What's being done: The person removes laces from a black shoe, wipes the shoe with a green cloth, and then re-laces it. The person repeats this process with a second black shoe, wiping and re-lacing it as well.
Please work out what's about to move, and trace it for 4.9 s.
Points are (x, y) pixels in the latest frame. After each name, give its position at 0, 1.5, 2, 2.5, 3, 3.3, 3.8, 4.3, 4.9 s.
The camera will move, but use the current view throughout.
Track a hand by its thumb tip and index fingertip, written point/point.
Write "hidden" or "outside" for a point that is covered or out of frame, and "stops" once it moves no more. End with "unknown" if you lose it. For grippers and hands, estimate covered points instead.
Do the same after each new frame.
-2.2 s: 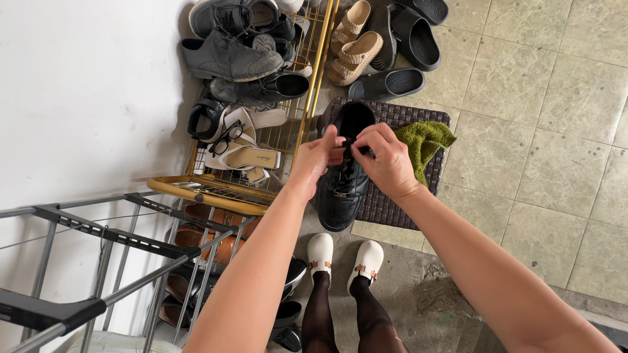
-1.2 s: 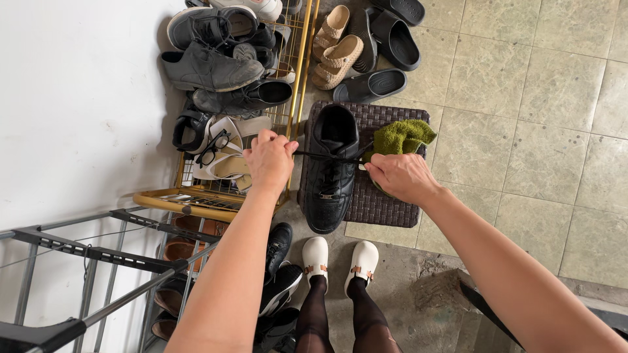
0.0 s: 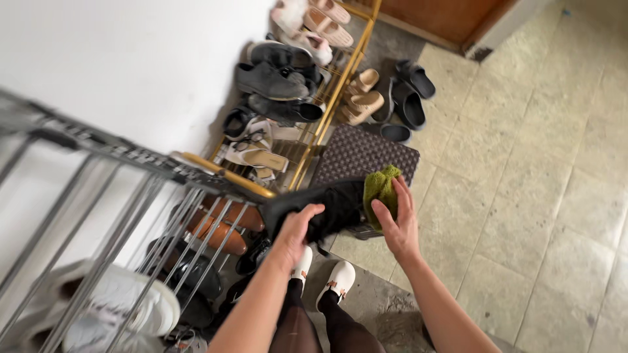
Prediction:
black leather sneaker: (319, 206) outside outside (232, 324) (233, 297) (179, 322) outside outside (222, 316)
green cloth: (381, 191) outside outside outside outside outside outside (220, 315) (356, 346)
left hand: (322, 204)/(312, 210) outside outside (191, 348)/(220, 314) (203, 320)/(241, 293) outside/(175, 299) outside/(199, 303) outside/(223, 312) (210, 319)/(194, 302)
right hand: (377, 204)/(395, 183) outside/(165, 342) outside/(170, 349) (236, 266)/(235, 204) (259, 279)/(262, 204) outside/(241, 303) (204, 312)/(179, 266) (246, 230)/(223, 224) (298, 287)/(294, 254)

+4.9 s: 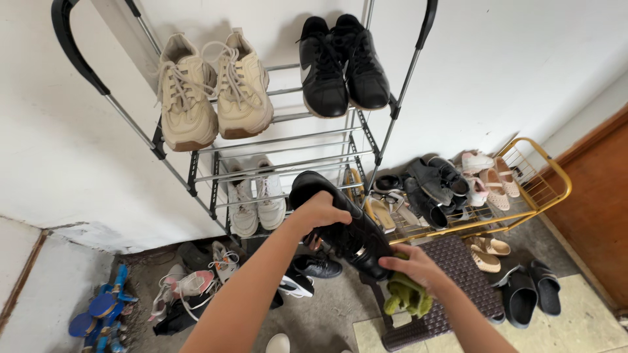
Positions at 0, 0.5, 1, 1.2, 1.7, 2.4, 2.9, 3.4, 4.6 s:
black leather sneaker: (345, 227) (358, 180) (369, 151) (371, 152) (373, 155) (382, 152) stops
green cloth: (407, 295) (380, 256) (381, 210) (383, 204) (387, 205) (401, 258) (390, 277) (451, 273) (433, 272)
left hand: (348, 220)/(337, 212) (334, 203)/(320, 179) (282, 215)/(272, 194) (281, 215)/(271, 195) (285, 229)/(276, 211) (220, 323)/(208, 317) (245, 305)/(241, 297) (298, 290)/(299, 282) (313, 273)/(306, 265)
right hand: (379, 260)/(380, 253) (384, 214)/(380, 218) (389, 169)/(384, 176) (389, 163)/(384, 171) (402, 161)/(385, 173) (413, 237)/(401, 241) (403, 272)/(400, 266) (443, 279)/(463, 272) (344, 296)/(347, 293)

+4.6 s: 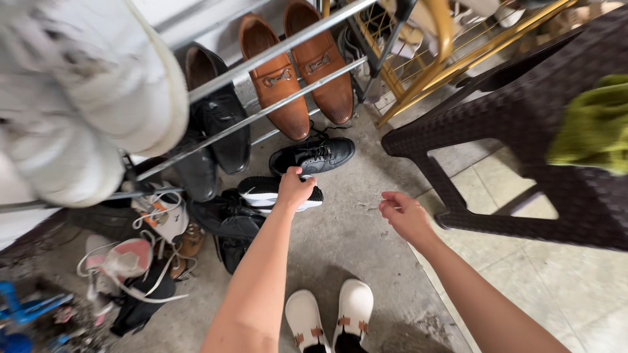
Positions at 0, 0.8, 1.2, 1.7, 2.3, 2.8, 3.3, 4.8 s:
black leather sneaker: (313, 157) (346, 189) (463, 236) hidden hidden hidden hidden hidden
black shoelace: (320, 142) (346, 170) (376, 186) hidden hidden hidden hidden hidden
left hand: (313, 177)/(296, 168) (334, 189)/(324, 177) (353, 213)/(355, 197) unknown
right hand: (383, 207)/(383, 197) (389, 205)/(390, 194) (415, 258)/(449, 195) unknown

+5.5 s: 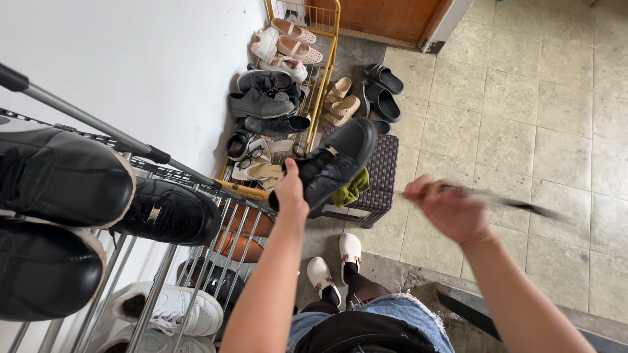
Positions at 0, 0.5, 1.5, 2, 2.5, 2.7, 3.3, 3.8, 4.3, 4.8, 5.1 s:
black leather sneaker: (329, 165) (335, 182) (312, 142) (303, 121) (335, 136) (340, 126) (348, 135) (352, 133) (343, 138) (376, 140) (394, 138)
green cloth: (351, 188) (351, 188) (352, 168) (406, 171) (344, 112) (335, 170) (394, 79) (333, 162) (330, 173) (354, 163) (378, 150)
left hand: (290, 158)/(301, 168) (322, 157)/(332, 171) (280, 148)/(302, 146) (283, 133)/(295, 122) (325, 139)/(335, 131) (312, 130)/(340, 126) (312, 146)/(340, 136) (312, 156)/(333, 154) (301, 145)/(334, 146) (332, 140)/(364, 147) (349, 137)/(378, 140)
right hand: (438, 196)/(424, 205) (362, 174)/(355, 147) (356, 187)/(343, 162) (408, 169)/(411, 157) (352, 114)/(350, 91) (346, 169)/(337, 147) (388, 99)/(398, 69) (337, 184)/(323, 158) (330, 191)/(327, 167) (354, 201)/(344, 173) (374, 174)/(370, 148)

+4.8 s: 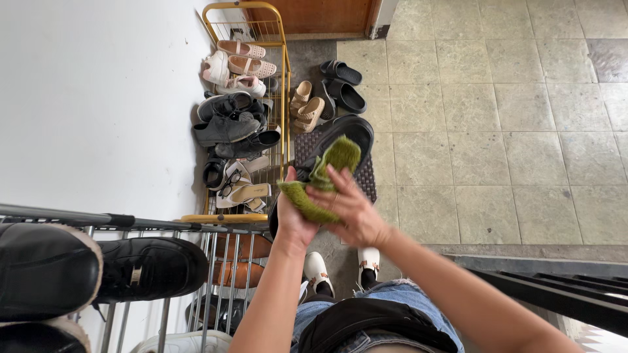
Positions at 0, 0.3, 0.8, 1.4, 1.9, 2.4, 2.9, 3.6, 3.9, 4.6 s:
black leather sneaker: (334, 157) (351, 150) (366, 148) (341, 173) (346, 159) (346, 154) (338, 127) (325, 186) (338, 170) (338, 181)
green cloth: (322, 178) (345, 159) (350, 170) (370, 131) (372, 130) (395, 107) (331, 153) (351, 141) (329, 184) (420, 171)
left hand: (291, 167)/(324, 166) (308, 159)/(336, 155) (318, 159)/(340, 155) (314, 161)/(335, 153) (321, 166)/(339, 152) (313, 158)/(338, 148) (298, 154)/(318, 145) (296, 170)/(318, 164) (299, 176)/(316, 172) (367, 200)/(361, 184)
right hand: (327, 221)/(310, 198) (340, 190)/(329, 167) (357, 203)/(341, 185) (364, 159)/(362, 133) (370, 154)/(374, 130) (392, 130)/(394, 113) (340, 182)/(324, 162) (357, 168)/(350, 143) (336, 218)/(318, 195) (402, 146)/(374, 150)

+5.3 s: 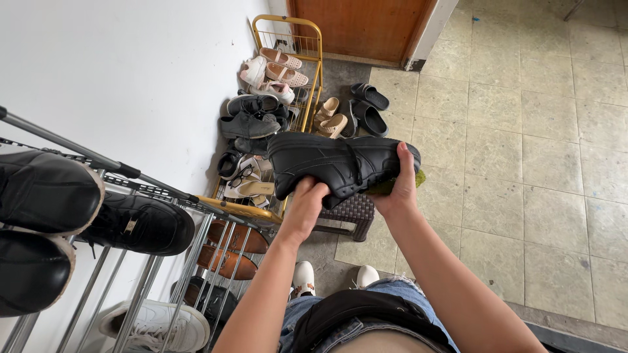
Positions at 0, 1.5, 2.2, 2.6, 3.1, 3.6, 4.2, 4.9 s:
black leather sneaker: (339, 167) (295, 171) (306, 172) (304, 170) (316, 168) (304, 164) (313, 174) (305, 160)
green cloth: (402, 181) (354, 143) (375, 147) (363, 147) (418, 169) (371, 152) (320, 156) (365, 128)
left hand: (323, 187)/(328, 189) (305, 152)/(343, 151) (299, 150)/(337, 157) (303, 148)/(340, 154) (294, 147)/(335, 158) (306, 139)/(349, 149) (341, 190)/(346, 181) (334, 185)/(333, 187)
right hand: (402, 144)/(383, 150) (345, 160)/(359, 141) (367, 168)/(365, 156) (373, 165)/(365, 177) (432, 157)/(424, 171) (356, 175)/(355, 169) (317, 174)/(307, 158) (373, 148)/(372, 146)

